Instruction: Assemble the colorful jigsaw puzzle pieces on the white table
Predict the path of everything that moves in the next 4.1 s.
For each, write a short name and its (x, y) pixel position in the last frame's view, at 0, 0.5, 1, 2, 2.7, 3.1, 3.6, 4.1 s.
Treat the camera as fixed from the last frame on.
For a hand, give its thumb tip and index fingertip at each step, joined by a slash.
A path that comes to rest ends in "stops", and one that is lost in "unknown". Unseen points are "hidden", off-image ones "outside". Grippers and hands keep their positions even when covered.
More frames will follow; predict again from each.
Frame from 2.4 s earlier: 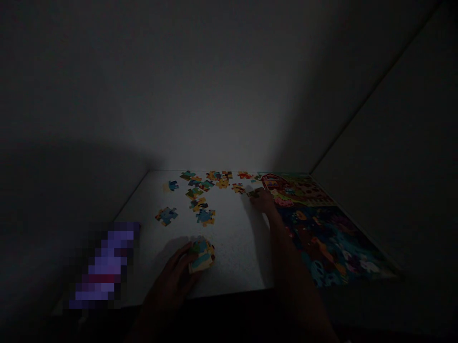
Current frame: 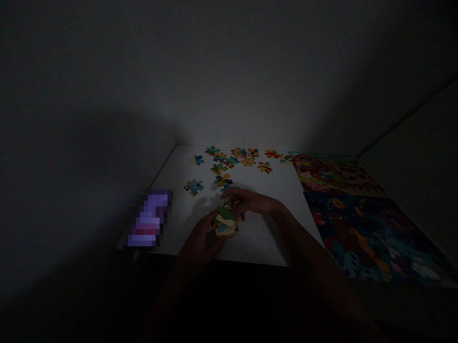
teal and green puzzle piece: (230, 162) (230, 162) (230, 162) (230, 162) (228, 191) (225, 218) (225, 223) (225, 225)
left hand: (221, 235)/(217, 213) (222, 235)/(220, 217) (220, 235)/(220, 226) (216, 236)/(221, 227) (217, 236)/(222, 229) (220, 237)/(218, 217) (219, 236)/(222, 224) (218, 237)/(221, 225)
right hand: (232, 214)/(224, 203) (223, 216)/(228, 210) (265, 171)/(264, 168) (245, 170)/(245, 167) unknown

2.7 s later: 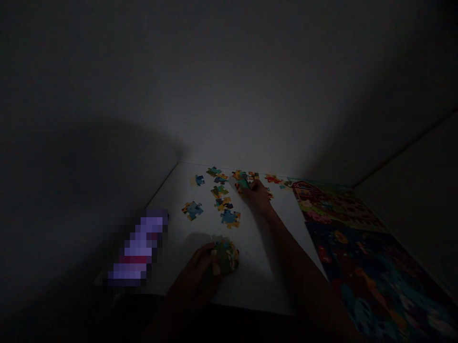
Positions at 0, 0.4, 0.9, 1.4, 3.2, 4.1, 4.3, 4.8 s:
teal and green puzzle piece: (229, 219) (225, 253) (223, 256) (222, 258) hidden hidden hidden hidden
yellow and light blue puzzle piece: (240, 175) (240, 175) (240, 175) hidden (239, 175) (230, 187) stops
left hand: (215, 272)/(220, 263) (219, 273)/(217, 248) (218, 272)/(221, 257) (215, 273)/(220, 258) (212, 283)/(213, 262) (218, 273)/(217, 260) (214, 272)/(217, 256) (214, 272)/(217, 252)

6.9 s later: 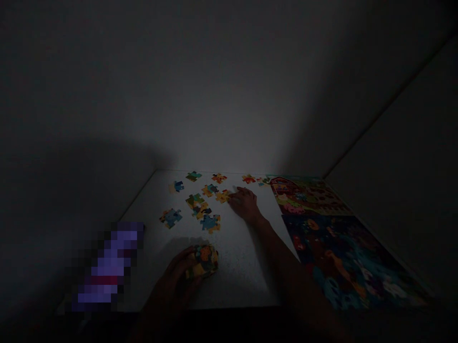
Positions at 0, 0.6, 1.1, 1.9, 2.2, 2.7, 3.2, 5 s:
teal and cream puzzle piece: (264, 182) (261, 183) (258, 183) (255, 184) (260, 188) (197, 265) (200, 266) hidden
left hand: (194, 275)/(196, 262) (194, 274)/(196, 260) (191, 273)/(194, 258) (194, 280)/(198, 264) (195, 282)/(199, 263) (199, 280)/(194, 250) (200, 278)/(200, 256) (201, 273)/(209, 253)
right hand: (231, 200)/(230, 195) (251, 181)/(252, 180) (265, 185)/(259, 181) (253, 188)/(258, 183) (256, 186)/(264, 186) (194, 267)/(193, 252) (200, 284)/(196, 257) unknown

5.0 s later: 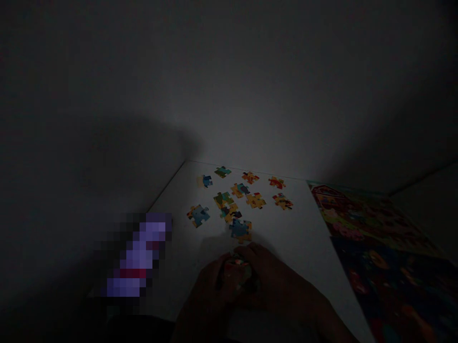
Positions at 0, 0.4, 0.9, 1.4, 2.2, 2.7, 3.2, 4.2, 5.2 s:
stack of puzzle pieces: (236, 275) (238, 263) (227, 260) (227, 255) (226, 254) (226, 251) (229, 260) (252, 295) (247, 284)
blue puzzle piece with brown tabs: (198, 214) (198, 214) (198, 214) (198, 214) (198, 214) (198, 214) (198, 214) (186, 206) (165, 196)
green and yellow puzzle piece: (224, 201) (224, 201) (224, 201) (224, 201) (224, 201) (224, 201) (224, 201) (223, 183) hidden
left hand: (229, 287)/(239, 267) (228, 285)/(230, 258) (222, 268)/(212, 238) (219, 265)/(208, 234) (220, 263)/(213, 236) (219, 264)/(214, 237) unknown

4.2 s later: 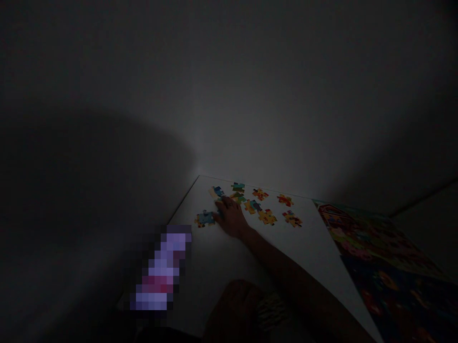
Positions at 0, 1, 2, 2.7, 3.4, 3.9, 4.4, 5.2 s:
stack of puzzle pieces: (272, 313) (267, 301) (255, 280) (256, 286) (263, 294) (262, 293) (263, 291) (256, 250)
blue puzzle piece with cream edge: (217, 192) (217, 192) (272, 299) hidden hidden hidden hidden hidden
blue puzzle piece with brown tabs: (205, 219) (190, 210) stops
green and turquoise puzzle piece: (238, 187) (238, 187) (238, 187) (238, 187) (238, 187) (238, 187) (212, 184) (213, 181)
red and orange puzzle piece: (286, 200) (286, 200) (286, 200) (286, 200) (286, 200) (255, 197) (224, 194) (229, 185)
yellow and red patterned puzzle piece: (292, 219) (292, 219) (292, 219) (289, 215) (234, 200) (234, 200) (225, 208) hidden
left hand: (251, 330)/(262, 301) (254, 319)/(259, 296) (246, 303)/(251, 264) (251, 299)/(253, 272) (249, 316)/(259, 279) (250, 316)/(258, 280) (250, 317)/(258, 279) (254, 264)/(257, 246)

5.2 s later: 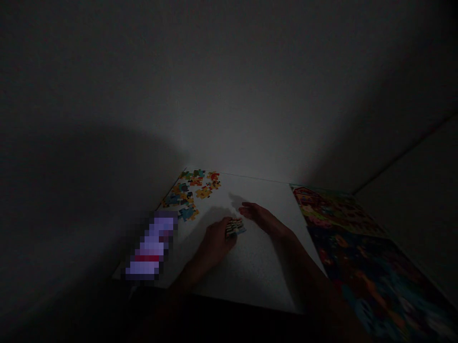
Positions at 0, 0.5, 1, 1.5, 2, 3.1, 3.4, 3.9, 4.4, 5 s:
stack of puzzle pieces: (235, 227) (243, 216) (240, 218) (251, 207) (249, 210) (254, 219) (249, 220) (257, 218) (254, 220) (251, 219)
left hand: (233, 238)/(236, 223) (239, 207)/(236, 195) (245, 231)/(238, 208) (277, 243)/(277, 229) (252, 199)/(253, 189) (264, 204)/(268, 199) (246, 228)/(248, 216) (278, 244)/(285, 240) (261, 199)/(264, 193) (251, 260)/(254, 237)
right hand: (250, 209)/(241, 206) (248, 206)/(244, 202) (242, 214)/(242, 203) (270, 198)/(264, 197) (254, 214)/(258, 202) (261, 211)/(268, 197) (262, 201)/(265, 194) (274, 230)/(281, 219) (270, 230)/(278, 218) (249, 193)/(250, 188)

